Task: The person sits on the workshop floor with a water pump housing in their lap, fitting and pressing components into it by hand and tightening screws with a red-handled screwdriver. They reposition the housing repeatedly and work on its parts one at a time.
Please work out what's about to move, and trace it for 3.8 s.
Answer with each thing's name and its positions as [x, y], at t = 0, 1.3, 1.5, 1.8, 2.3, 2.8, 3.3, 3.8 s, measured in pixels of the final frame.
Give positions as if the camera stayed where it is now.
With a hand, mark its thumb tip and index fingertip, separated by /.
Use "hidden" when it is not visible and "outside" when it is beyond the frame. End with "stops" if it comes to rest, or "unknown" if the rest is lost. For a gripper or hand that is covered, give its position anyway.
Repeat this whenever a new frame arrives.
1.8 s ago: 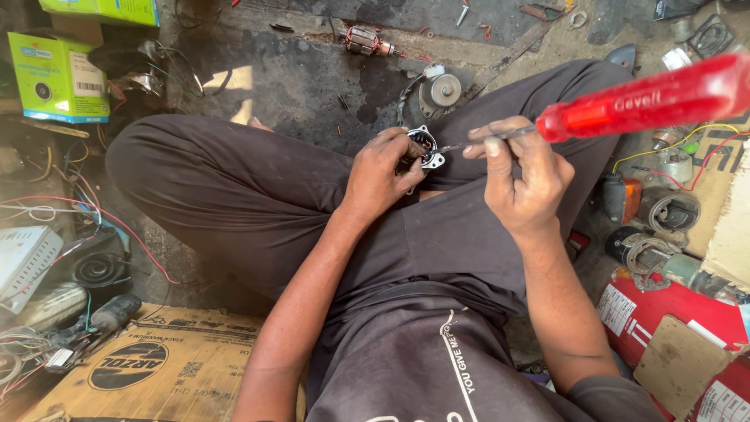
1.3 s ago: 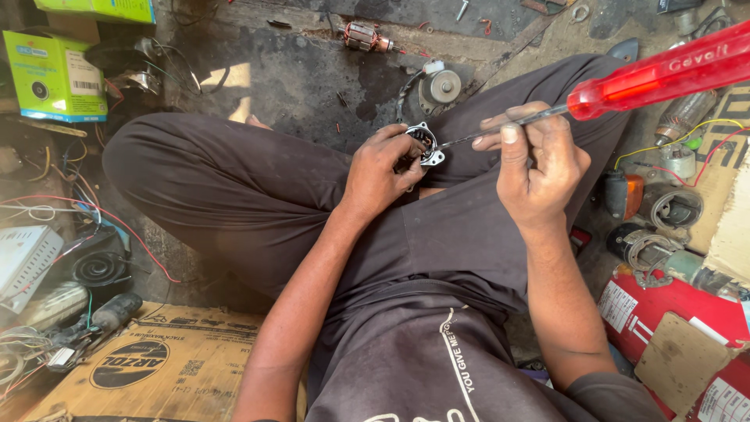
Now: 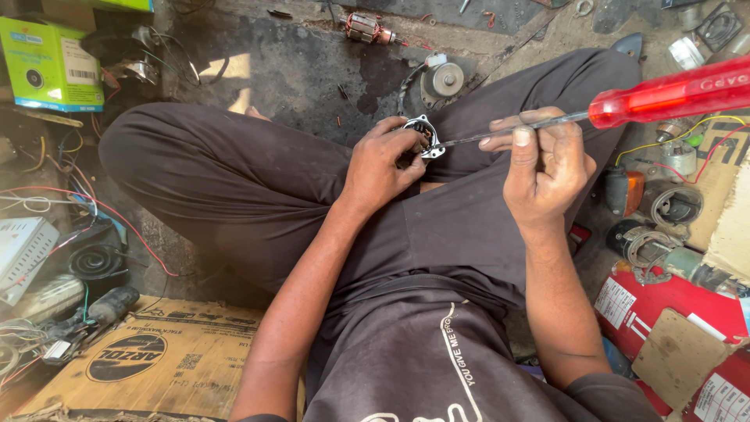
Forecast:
red-handled screwdriver: [607, 109] [619, 119] [623, 123] [609, 127] [571, 68] [534, 70] [562, 70] [594, 87]
right hand: [524, 124]/[527, 114] [536, 129]/[537, 123] [540, 133]/[545, 123] [526, 133]/[529, 130] [501, 101]/[504, 98] [477, 105]/[486, 105] [510, 108]/[508, 86] [532, 115]/[542, 109]

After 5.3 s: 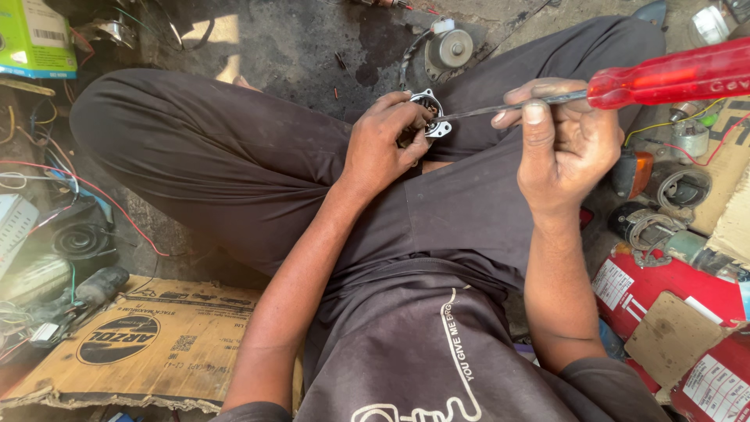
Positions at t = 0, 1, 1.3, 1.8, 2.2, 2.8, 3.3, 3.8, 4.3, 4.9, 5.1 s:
red-handled screwdriver: [604, 89] [610, 97] [609, 77] outside outside outside outside outside outside hidden hidden
left hand: [423, 133]/[422, 121] [394, 101]/[399, 96] [398, 89]/[417, 97] [396, 75]/[412, 87] [396, 73]/[416, 81] [396, 82]/[416, 79] [417, 96]/[410, 54] [424, 106]/[423, 53] [429, 150]/[427, 111] [432, 156]/[422, 127] [436, 156]/[424, 110]
right hand: [538, 99]/[550, 90] [630, 95]/[642, 88] [632, 73]/[640, 71] outside outside [422, 78]/[425, 66] [431, 96]/[434, 88] [438, 94]/[442, 86] [452, 132]/[454, 121] [446, 135]/[440, 122] [445, 136]/[439, 124]

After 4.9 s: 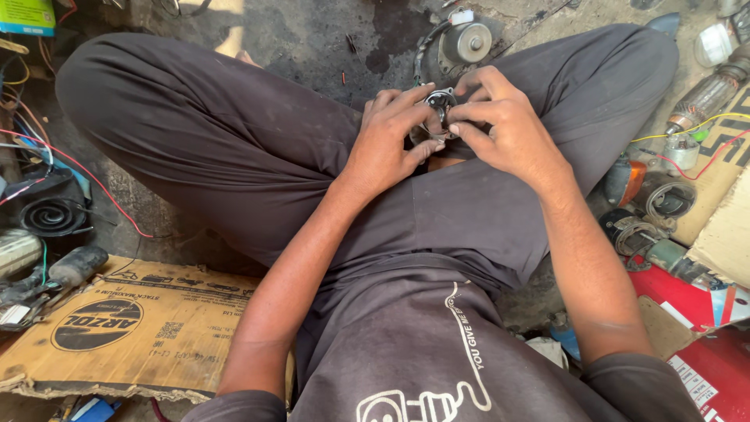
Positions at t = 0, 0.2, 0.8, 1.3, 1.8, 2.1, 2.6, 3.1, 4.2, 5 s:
left hand: [439, 149]/[432, 119] [443, 150]/[436, 102] [441, 140]/[439, 118] [437, 124]/[431, 111] [437, 114]/[431, 105] [439, 115]/[432, 107] [445, 116]/[441, 103] [448, 115]/[443, 106] [447, 112]/[442, 104] [450, 141]/[430, 87]

